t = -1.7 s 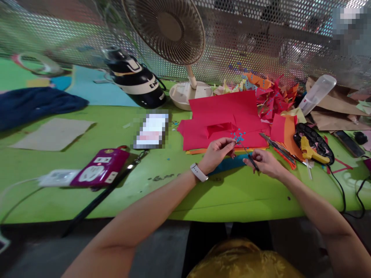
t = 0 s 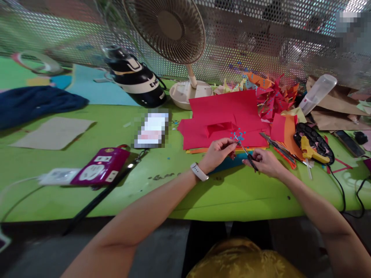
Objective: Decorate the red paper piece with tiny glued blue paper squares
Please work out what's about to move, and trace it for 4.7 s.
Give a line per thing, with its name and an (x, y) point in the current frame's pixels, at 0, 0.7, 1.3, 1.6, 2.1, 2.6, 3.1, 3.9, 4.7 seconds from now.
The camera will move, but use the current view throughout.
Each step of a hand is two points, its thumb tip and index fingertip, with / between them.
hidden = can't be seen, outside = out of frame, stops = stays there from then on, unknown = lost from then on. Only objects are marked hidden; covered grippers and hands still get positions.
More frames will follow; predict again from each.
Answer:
black-handled scissors: (248, 157) (249, 157) (250, 155) (255, 150) (266, 136) (268, 138) stops
right hand: (242, 162)/(254, 162) (242, 162)/(254, 162) (243, 160)/(255, 160) (248, 150)/(256, 154) (263, 142)/(270, 144) (270, 143)/(274, 143) stops

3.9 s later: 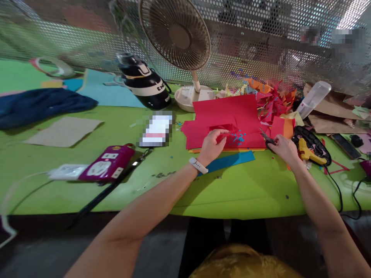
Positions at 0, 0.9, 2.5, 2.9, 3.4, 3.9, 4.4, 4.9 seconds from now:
small folded red paper piece: (222, 129) (222, 129) (222, 129) (222, 129) (222, 129) (222, 129) (222, 129) (214, 126)
left hand: (226, 137)/(229, 133) (237, 149)/(231, 136) (231, 157)/(231, 139) (234, 153)/(230, 139) (236, 159)/(231, 141) (231, 162)/(232, 145) (228, 154)/(228, 145) (213, 123)/(217, 123)

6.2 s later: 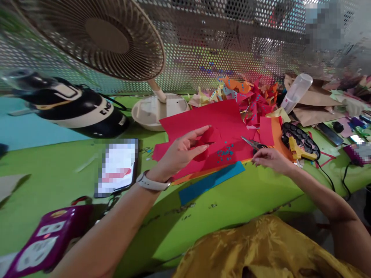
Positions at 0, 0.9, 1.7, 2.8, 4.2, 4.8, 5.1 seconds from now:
small folded red paper piece: (203, 143) (206, 147) (217, 153) (216, 141) (218, 141) stops
yellow hot glue gun: (298, 151) (304, 140) (237, 135) (242, 141) (234, 150) (234, 150) (249, 145)
left hand: (209, 146)/(211, 126) (207, 143)/(211, 139) (218, 151)/(221, 143) (208, 140)/(206, 141) (213, 146)/(212, 147) (212, 146)/(211, 147) (210, 143)/(210, 144)
right hand: (253, 160)/(252, 162) (304, 149)/(305, 141) (229, 149)/(232, 144) (236, 150)/(243, 147) (229, 155)/(240, 156) (229, 156)/(241, 157) (241, 151)/(247, 147)

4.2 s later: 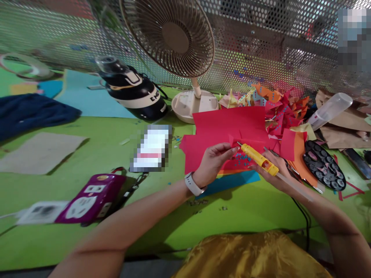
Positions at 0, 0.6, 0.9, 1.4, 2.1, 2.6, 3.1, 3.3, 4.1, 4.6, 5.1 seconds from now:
small folded red paper piece: (243, 146) (243, 146) (245, 145) (235, 130) (232, 131) stops
yellow hot glue gun: (259, 159) (259, 159) (277, 158) (318, 160) (311, 159) (311, 159) (311, 159) (311, 159) (311, 159) (311, 159) hidden
metal tweezers: (305, 180) (305, 180) (305, 180) (305, 180) (305, 180) (294, 170) (291, 170) (290, 168) (280, 152) (282, 140) (282, 128)
left hand: (238, 150)/(235, 151) (238, 150)/(235, 150) (236, 147)/(235, 147) (225, 133)/(223, 132) (222, 133)/(219, 132) stops
right hand: (251, 162)/(260, 166) (251, 164)/(261, 167) (264, 162)/(270, 159) (313, 167)/(320, 163) (300, 171)/(297, 168) (289, 174)/(288, 169) (296, 175)/(294, 176) (297, 173)/(294, 174) (273, 143)/(274, 143) (282, 140)/(279, 134) (281, 133)/(274, 132)

